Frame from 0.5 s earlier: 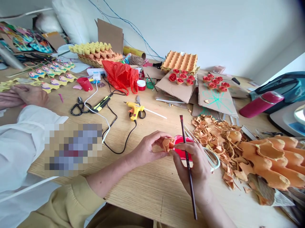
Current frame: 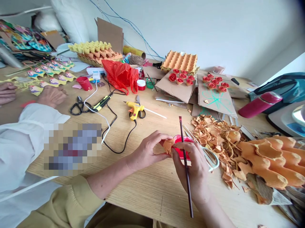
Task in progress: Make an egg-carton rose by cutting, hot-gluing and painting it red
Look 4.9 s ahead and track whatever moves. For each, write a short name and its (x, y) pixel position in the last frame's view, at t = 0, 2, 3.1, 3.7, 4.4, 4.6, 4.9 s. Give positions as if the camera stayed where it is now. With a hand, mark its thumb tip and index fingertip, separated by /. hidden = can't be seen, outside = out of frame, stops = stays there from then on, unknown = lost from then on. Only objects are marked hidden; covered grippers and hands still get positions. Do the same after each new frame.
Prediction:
orange egg-carton rose: (168, 146) (154, 123) (154, 125) (158, 129) (160, 132) (160, 133) (161, 134)
long dark paintbrush: (186, 166) (298, 161) (239, 145) (294, 183) (236, 148) (232, 147) (227, 146)
left hand: (172, 156)/(173, 140) (157, 127)/(153, 121) (157, 128)/(154, 121) (161, 134)/(160, 123) (163, 140)/(163, 126) stops
right hand: (176, 151)/(175, 147) (270, 139)/(276, 139) (238, 138)/(232, 138) (251, 167)/(237, 161) (202, 149)/(198, 152) (198, 149)/(196, 153) (194, 149)/(193, 153)

